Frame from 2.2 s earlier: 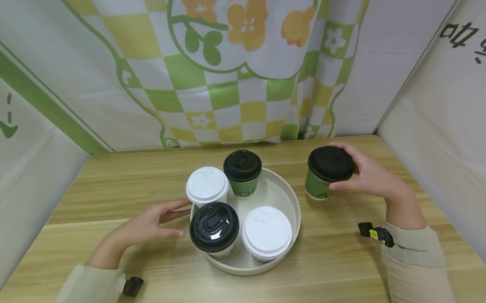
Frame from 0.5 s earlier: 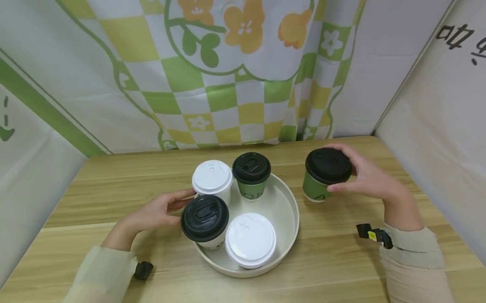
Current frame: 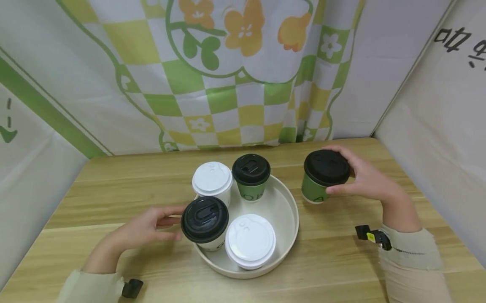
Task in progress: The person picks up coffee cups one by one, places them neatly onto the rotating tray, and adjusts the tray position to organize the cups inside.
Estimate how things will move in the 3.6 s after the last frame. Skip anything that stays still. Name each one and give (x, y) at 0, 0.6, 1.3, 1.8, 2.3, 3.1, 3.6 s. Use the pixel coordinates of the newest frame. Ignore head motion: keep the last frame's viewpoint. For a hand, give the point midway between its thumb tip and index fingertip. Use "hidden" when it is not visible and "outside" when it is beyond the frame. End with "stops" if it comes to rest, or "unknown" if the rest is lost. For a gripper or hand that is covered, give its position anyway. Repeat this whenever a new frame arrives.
green cup with wide black lid: (323, 176) (323, 176) (323, 176) (325, 176) (323, 181) (299, 199) (285, 212)
green cup with black lid: (251, 177) (255, 178) (261, 180) stops
small white cup with white lid: (213, 183) (216, 181) (222, 178) stops
white cup with glossy black lid: (206, 223) (205, 219) (203, 213) stops
white cup with wide white lid: (250, 242) (245, 243) (236, 243) stops
right hand: (315, 170) (315, 170) (316, 170) (317, 171) (318, 178) (293, 195) (277, 208)

